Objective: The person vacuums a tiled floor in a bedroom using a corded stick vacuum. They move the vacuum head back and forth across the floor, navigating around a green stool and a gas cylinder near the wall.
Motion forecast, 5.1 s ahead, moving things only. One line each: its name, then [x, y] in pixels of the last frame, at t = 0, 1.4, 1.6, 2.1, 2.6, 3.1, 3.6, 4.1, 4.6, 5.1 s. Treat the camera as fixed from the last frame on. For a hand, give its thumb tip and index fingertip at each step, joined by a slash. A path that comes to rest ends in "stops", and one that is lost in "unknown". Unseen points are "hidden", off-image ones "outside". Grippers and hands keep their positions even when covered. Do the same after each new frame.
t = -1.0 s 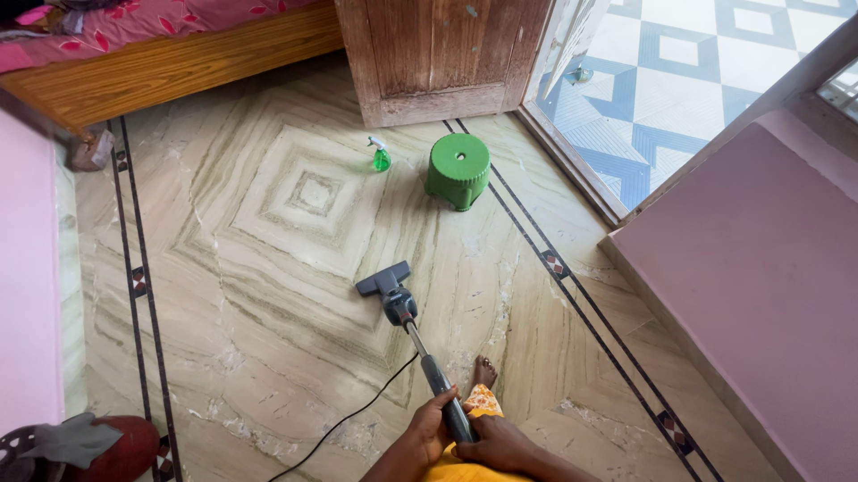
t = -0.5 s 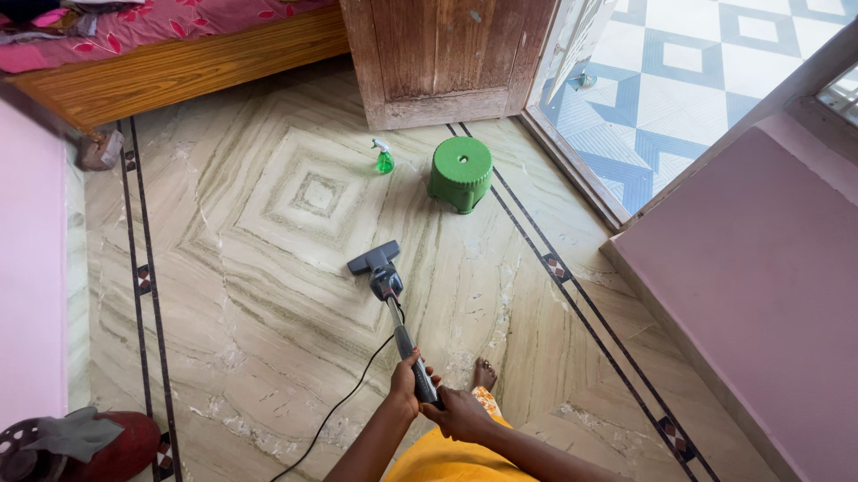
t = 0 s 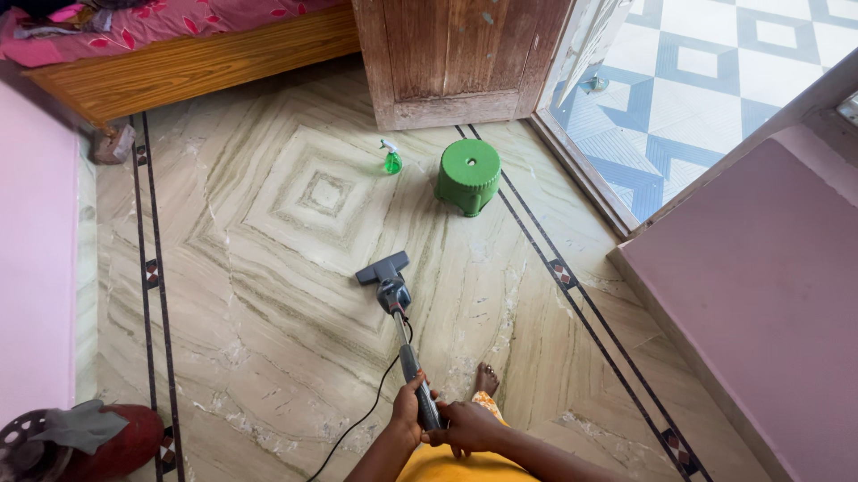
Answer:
grey corded stick vacuum: [401, 328] [404, 317] [403, 317] [397, 308] [396, 307] [400, 340] [384, 283] [394, 264] [371, 239] [370, 272]
left hand: [420, 373]/[426, 381] [425, 359]/[433, 368] [430, 360]/[436, 370] [411, 348]/[418, 359] [411, 349]/[416, 356] [414, 386]/[420, 396] [400, 323]/[406, 333] [404, 305]/[414, 315] [380, 273]/[389, 285] [385, 307]/[397, 316]
right hand: [426, 438]/[445, 437] [452, 407]/[446, 414] [454, 406]/[449, 415] [435, 399]/[433, 411] [433, 423]/[434, 407] [431, 439]/[437, 449] [431, 393]/[429, 386] [428, 325]/[437, 333] [399, 309]/[402, 293] [388, 329]/[388, 318]

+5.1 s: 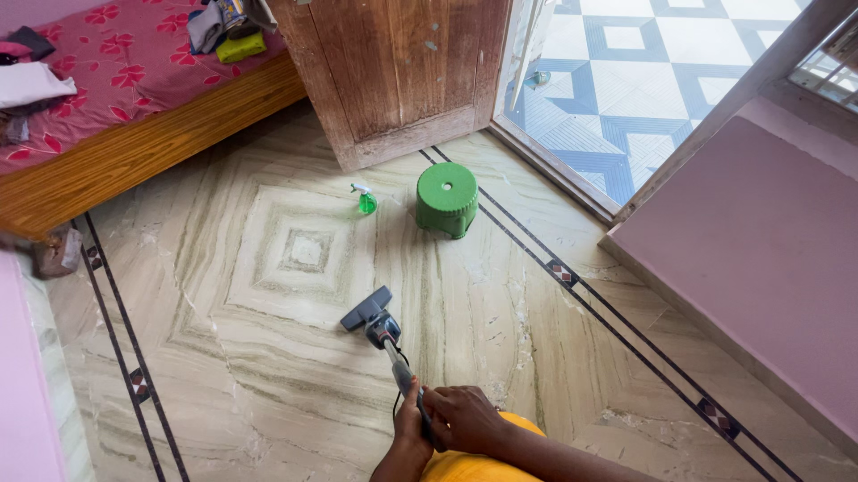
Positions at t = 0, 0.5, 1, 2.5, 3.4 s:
grey corded stick vacuum: [393, 352] [374, 330] [381, 342] [376, 357] [375, 366]
left hand: [412, 381]/[426, 387] [391, 358]/[400, 368] [395, 376]/[406, 385] [396, 403]/[410, 402] [395, 417]/[410, 421]
right hand: [433, 419]/[430, 405] [424, 417]/[422, 410] [410, 428]/[413, 418] [415, 441]/[422, 428] [424, 468]/[426, 460]

